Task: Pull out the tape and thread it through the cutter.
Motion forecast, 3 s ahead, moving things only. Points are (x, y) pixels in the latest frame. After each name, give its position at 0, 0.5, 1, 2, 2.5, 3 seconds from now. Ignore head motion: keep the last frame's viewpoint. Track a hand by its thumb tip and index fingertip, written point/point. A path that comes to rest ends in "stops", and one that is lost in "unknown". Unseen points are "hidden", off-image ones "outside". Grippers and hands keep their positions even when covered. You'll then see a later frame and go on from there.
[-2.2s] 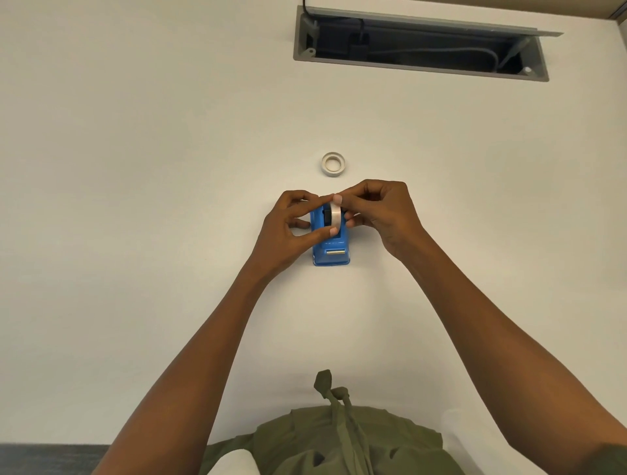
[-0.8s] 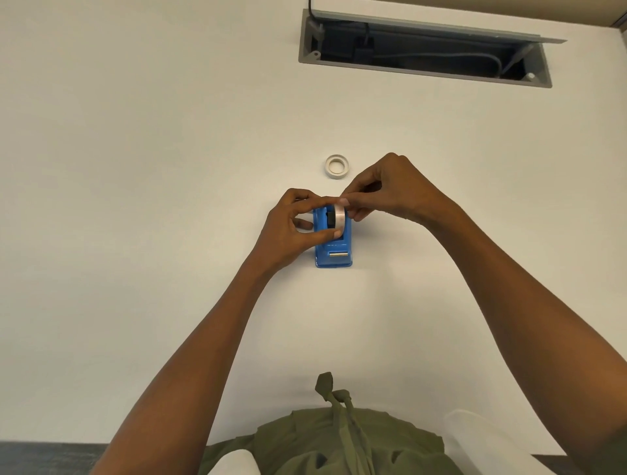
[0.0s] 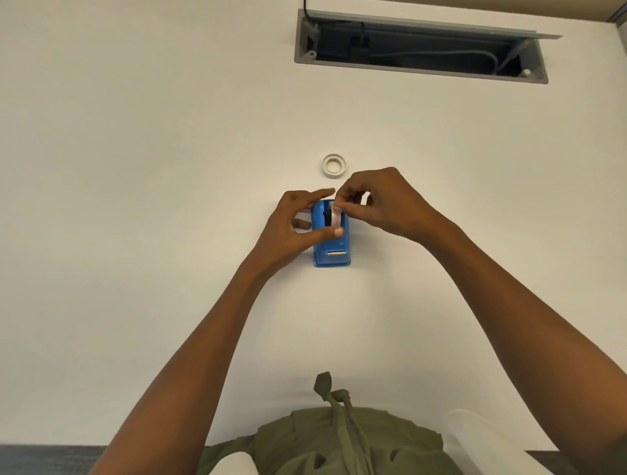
left hand: (338, 228)/(330, 188) (338, 231)/(327, 196) (341, 266)/(334, 192) stops
right hand: (338, 205)/(338, 207) (341, 200)/(340, 200) (343, 234)/(346, 231) (343, 239)/(349, 243) (345, 252)/(352, 252) (346, 250)/(347, 254)

